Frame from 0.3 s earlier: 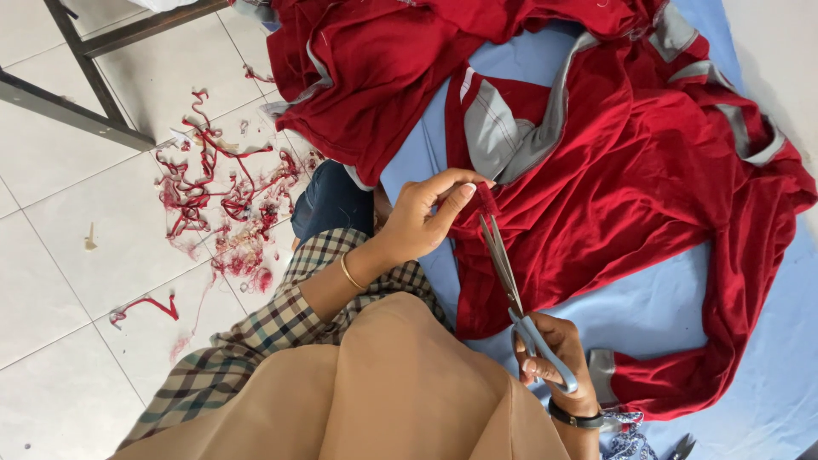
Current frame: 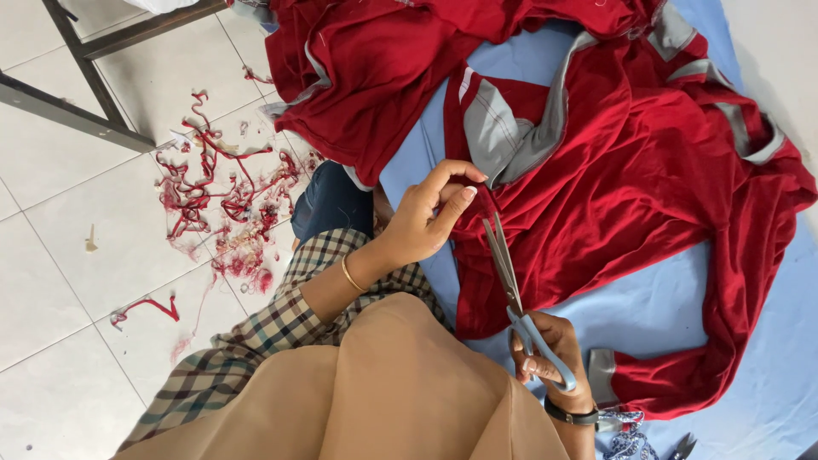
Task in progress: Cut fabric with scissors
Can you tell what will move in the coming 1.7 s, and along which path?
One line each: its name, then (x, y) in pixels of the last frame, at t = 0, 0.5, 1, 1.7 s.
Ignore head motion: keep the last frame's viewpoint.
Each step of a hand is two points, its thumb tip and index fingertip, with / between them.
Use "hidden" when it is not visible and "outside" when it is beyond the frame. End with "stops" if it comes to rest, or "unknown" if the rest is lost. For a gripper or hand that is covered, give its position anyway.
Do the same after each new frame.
blue-handled scissors: (518, 310) (517, 304) (514, 297) (539, 253)
left hand: (471, 193)/(482, 182) (490, 225)/(490, 183) (482, 223)/(487, 184) (402, 189)/(400, 185)
right hand: (524, 364)/(518, 348) (529, 358)/(517, 343) (504, 349)/(518, 342) (513, 288)/(525, 294)

